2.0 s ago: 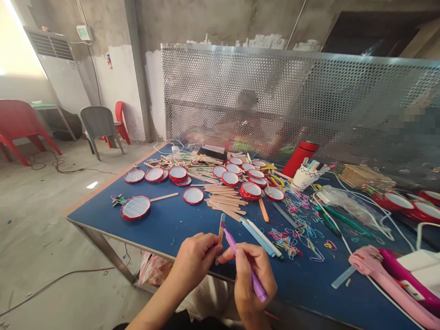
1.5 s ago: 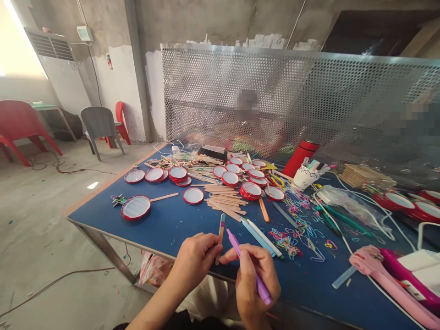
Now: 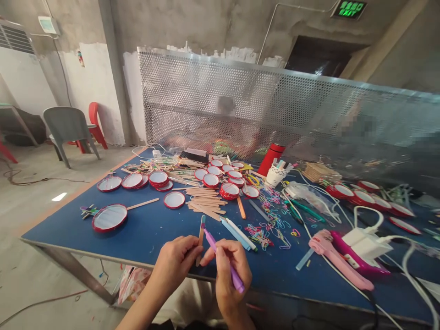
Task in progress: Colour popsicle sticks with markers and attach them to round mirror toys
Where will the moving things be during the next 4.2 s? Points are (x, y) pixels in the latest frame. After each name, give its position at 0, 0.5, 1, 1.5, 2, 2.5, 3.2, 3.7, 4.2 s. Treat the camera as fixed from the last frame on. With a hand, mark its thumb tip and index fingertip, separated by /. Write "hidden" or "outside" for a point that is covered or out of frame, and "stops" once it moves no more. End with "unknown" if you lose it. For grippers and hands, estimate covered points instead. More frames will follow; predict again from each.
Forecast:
popsicle stick with coloured bands: (201, 239) (197, 234) (197, 234) (198, 238) (198, 239) (198, 240) (197, 236) (195, 232) (195, 233)
purple marker: (223, 260) (254, 217) (248, 219) stops
grey marker: (260, 211) (256, 208) (254, 205) (271, 227) (221, 261) (218, 263) (256, 231) (258, 224) (258, 224)
orange marker: (241, 207) (241, 207) (241, 207) (241, 207) (241, 207) (241, 207) (241, 207) (239, 210) (249, 201)
left hand: (198, 246)/(193, 262) (197, 239)/(195, 255) (197, 239)/(194, 255) (196, 245)/(193, 260) (197, 245)/(193, 264) (197, 246)/(194, 263) (197, 241)/(195, 255) (196, 236)/(193, 249) (194, 238)/(193, 252)
right hand: (221, 247)/(215, 252) (263, 216)/(247, 207) (262, 208)/(262, 209) (259, 219)/(255, 218) (215, 247)/(211, 247) (211, 251)/(208, 249) (259, 226)/(245, 218) (240, 208)/(240, 212) (253, 197)/(250, 202)

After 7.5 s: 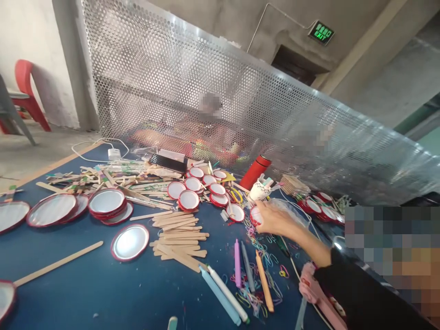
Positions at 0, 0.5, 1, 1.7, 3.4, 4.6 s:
grey marker: (247, 266) (247, 266) (247, 266) (247, 266) hidden outside
orange marker: (264, 281) (264, 281) (264, 281) (256, 270) hidden outside
stack of red round mirrors: (256, 216) (247, 216) (252, 219) (259, 236) stops
right hand: (260, 227)/(253, 205) (247, 226)/(238, 204) (254, 216)/(253, 198) (260, 272)/(266, 290) unknown

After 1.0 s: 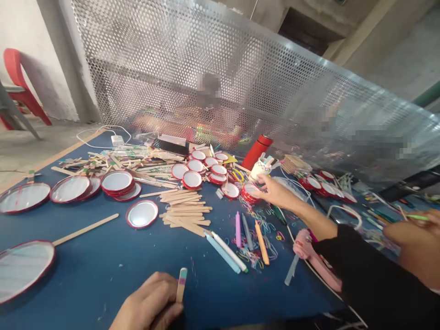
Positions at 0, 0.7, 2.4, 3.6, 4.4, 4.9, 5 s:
popsicle stick with coloured bands: (180, 293) (181, 277) stops
grey marker: (247, 232) (247, 232) hidden outside (255, 284) (258, 308) (259, 315)
orange marker: (261, 242) (253, 235) hidden (261, 279) stops
stack of red round mirrors: (250, 193) (255, 205) stops
left hand: (180, 298)/(181, 310) (177, 288)/(173, 309) (177, 285)/(171, 310) stops
right hand: (252, 192)/(252, 176) (256, 237)/(261, 249) unknown

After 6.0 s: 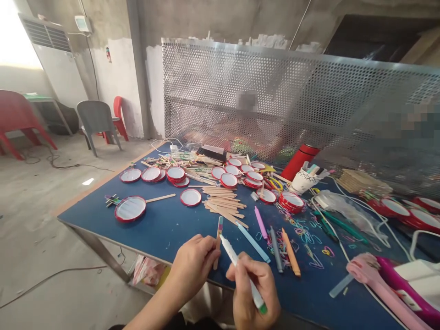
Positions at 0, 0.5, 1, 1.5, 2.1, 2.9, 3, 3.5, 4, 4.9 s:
right hand: (243, 264)/(238, 266) (236, 266)/(233, 264) (240, 264)/(236, 262) (239, 265)/(235, 264) (236, 265)/(232, 263) stops

